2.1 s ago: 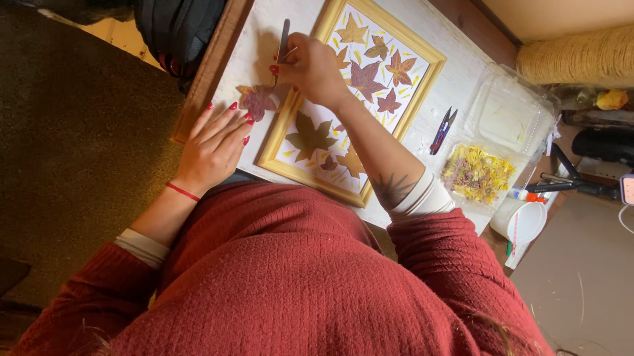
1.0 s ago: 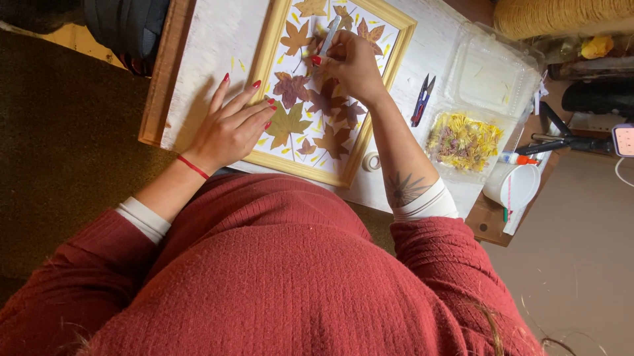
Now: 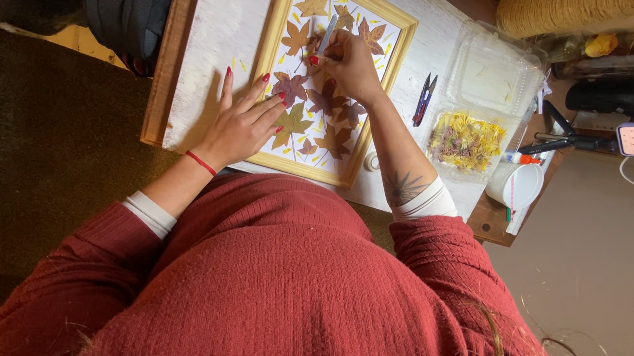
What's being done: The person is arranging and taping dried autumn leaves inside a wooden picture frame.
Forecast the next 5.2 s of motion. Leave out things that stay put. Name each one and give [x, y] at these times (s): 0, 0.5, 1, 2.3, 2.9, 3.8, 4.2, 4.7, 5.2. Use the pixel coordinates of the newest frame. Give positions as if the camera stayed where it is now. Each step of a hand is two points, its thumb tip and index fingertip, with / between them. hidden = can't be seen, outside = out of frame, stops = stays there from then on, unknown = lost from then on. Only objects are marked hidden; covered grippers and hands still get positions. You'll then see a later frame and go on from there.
metal tweezers: [325, 41] [323, 41] [325, 42] [366, 85] [283, 106] [287, 106] [289, 104] [357, 72] [441, 111]
left hand: [278, 129]/[280, 108] [287, 143]/[292, 97] [290, 148]/[293, 96] [287, 142]/[285, 92] [287, 134]/[250, 62] [283, 133]/[251, 67] [283, 134]/[254, 69] [286, 136]/[273, 74] [299, 128]/[292, 65]
right hand: [315, 59]/[319, 50] [315, 59]/[318, 48] [315, 59]/[319, 46] [351, 94]/[359, 91] [291, 114]/[297, 107] [296, 118]/[296, 99] [298, 118]/[298, 83] [353, 82]/[350, 80] [447, 104]/[436, 110]

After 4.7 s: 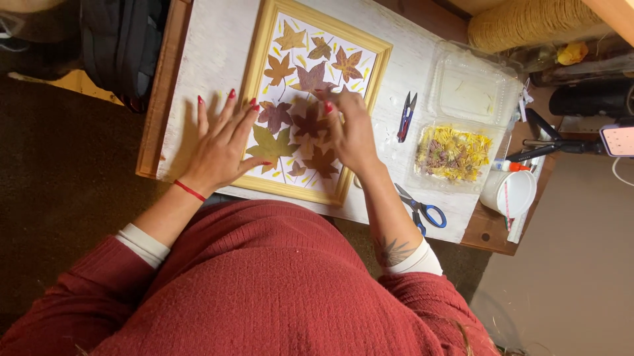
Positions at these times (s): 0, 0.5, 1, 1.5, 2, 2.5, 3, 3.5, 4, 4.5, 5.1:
metal tweezers: [331, 97] [420, 124] [422, 137] [420, 140] [420, 141] [429, 134] [435, 132] [336, 75] [235, 56] [329, 42] [349, 124]
left hand: [269, 162]/[253, 106] [280, 154]/[268, 97] [307, 164]/[304, 113] [330, 184]/[343, 141] [329, 186]/[343, 136] [327, 174]/[336, 118] [275, 110]/[264, 72] [213, 126]/[213, 101] [217, 129]/[222, 106] [218, 126]/[224, 107] [275, 165]/[283, 142]
right hand: [328, 107]/[326, 104] [425, 118]/[416, 124] [411, 137]/[415, 135] [408, 141]/[413, 141] [409, 141]/[412, 139] [417, 133]/[423, 130] [423, 131]/[429, 127] [325, 85]/[333, 83] [228, 67]/[238, 57] [321, 52]/[324, 44] [341, 129]/[347, 126]

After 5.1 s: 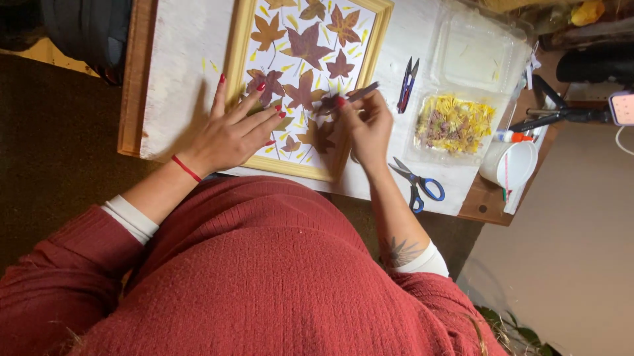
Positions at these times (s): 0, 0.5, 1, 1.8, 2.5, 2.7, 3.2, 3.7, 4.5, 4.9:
metal tweezers: [352, 97] [329, 99] [325, 100] [324, 97] [324, 96] [339, 92] [382, 76] [425, 76] [399, 64] [393, 59]
left hand: [272, 142]/[280, 117] [278, 148]/[287, 109] [280, 152]/[290, 109] [281, 154]/[292, 107] [281, 155]/[293, 107] [280, 154]/[291, 108] [290, 141]/[290, 93] [297, 138]/[300, 88] [338, 133]/[342, 88] [341, 128]/[347, 81]
right hand: [343, 102]/[349, 99] [319, 103]/[327, 105] [316, 105]/[320, 97] [315, 102]/[321, 95] [316, 102]/[322, 97] [329, 99]/[335, 94] [374, 78]/[382, 77] [417, 80]/[423, 76] [391, 67]/[400, 65] [385, 62]/[397, 58]

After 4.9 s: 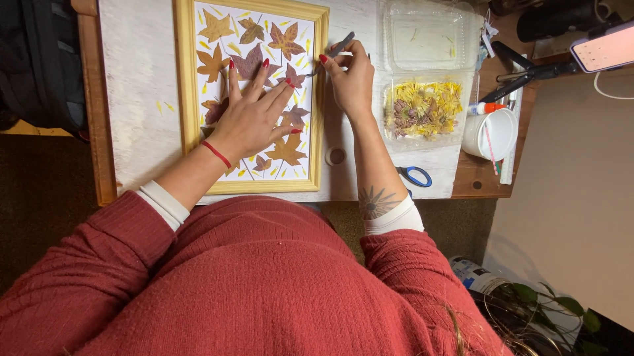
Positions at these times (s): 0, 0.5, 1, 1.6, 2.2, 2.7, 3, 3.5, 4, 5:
metal tweezers: [332, 52] [328, 52] [333, 50] [374, 17] [386, 17] [345, 157] [338, 154] [321, 145] [309, 128] [307, 126]
small reddish dried leaf: [292, 77] [292, 77] [295, 74] [339, 46] [337, 54] stops
white tape roll: [336, 156] [336, 156] [336, 156] [336, 156] [336, 156] [332, 153] [338, 152] [293, 159] [282, 140] [272, 137]
left hand: [294, 131]/[289, 85] [294, 133]/[289, 87] [292, 135]/[286, 88] [267, 145]/[258, 93] [259, 140]/[249, 97] [278, 157]/[283, 144] [285, 169]/[295, 157] [265, 159]/[280, 157] [264, 154]/[273, 150] [263, 143]/[273, 150]
right hand: [325, 58]/[335, 51] [321, 57]/[330, 51] [326, 52]/[331, 48] [370, 21]/[380, 12] [380, 20]/[391, 15] [337, 166]/[345, 155] [337, 165]/[343, 154] [307, 164]/[301, 161] [302, 144]/[282, 134] [282, 140]/[279, 126]

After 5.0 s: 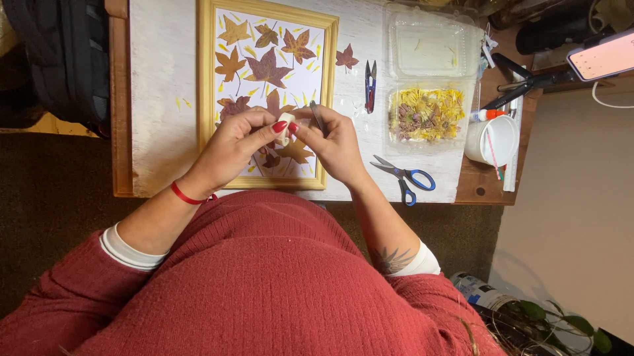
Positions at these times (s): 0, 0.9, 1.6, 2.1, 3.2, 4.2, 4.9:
metal tweezers: [318, 117] [326, 144] [318, 150] [321, 141] [346, 157] [354, 162] [354, 162]
white tape roll: [284, 130] [288, 124] [287, 135] [289, 148] [293, 124] [296, 120] [304, 128]
blue-handled scissors: [403, 176] [403, 176] [403, 176] [403, 176] [403, 176] [405, 172] [378, 170]
left hand: [277, 129]/[286, 137] [287, 144]/[280, 136] [288, 153]/[278, 140] [294, 163]/[292, 130] [286, 137]/[286, 116] [289, 131]/[290, 113] [298, 140]/[302, 119]
right hand: [294, 129]/[291, 117] [298, 138]/[304, 127] [302, 141]/[306, 140] [302, 140]/[305, 138] [356, 167]/[354, 153] [411, 195]/[418, 176] [380, 194]/[385, 161]

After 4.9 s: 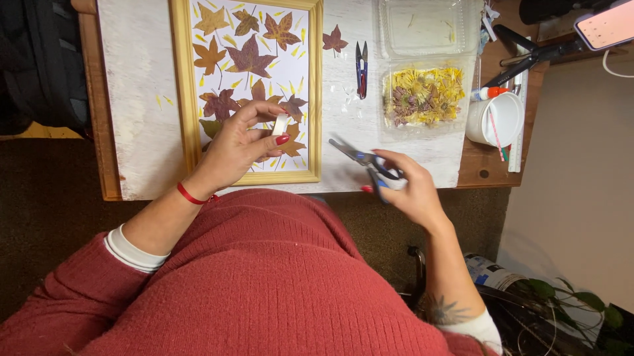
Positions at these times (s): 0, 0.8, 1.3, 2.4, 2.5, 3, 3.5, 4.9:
white tape roll: [280, 126] [274, 131] [276, 133] [302, 131] [328, 129] [338, 131] [346, 132] hidden
blue-handled scissors: [369, 162] [325, 144] [326, 143] [382, 160] [402, 170] [414, 172] [405, 168] [402, 195]
small piece of tape: hidden hidden hidden [315, 101] [346, 105] [376, 116] [361, 117] [264, 110]
left hand: [281, 137]/[283, 114] [273, 143]/[278, 119] [272, 145]/[280, 122] [302, 148]/[312, 102] [332, 144]/[345, 107] [354, 140]/[375, 118] [352, 143]/[360, 117] [252, 136]/[265, 118]
right hand: [374, 186]/[377, 150] [342, 166]/[334, 130] [341, 166]/[333, 132] [376, 189]/[383, 153] [400, 197]/[407, 165] [418, 194]/[423, 162] [412, 187]/[417, 159] [274, 129]/[275, 106]

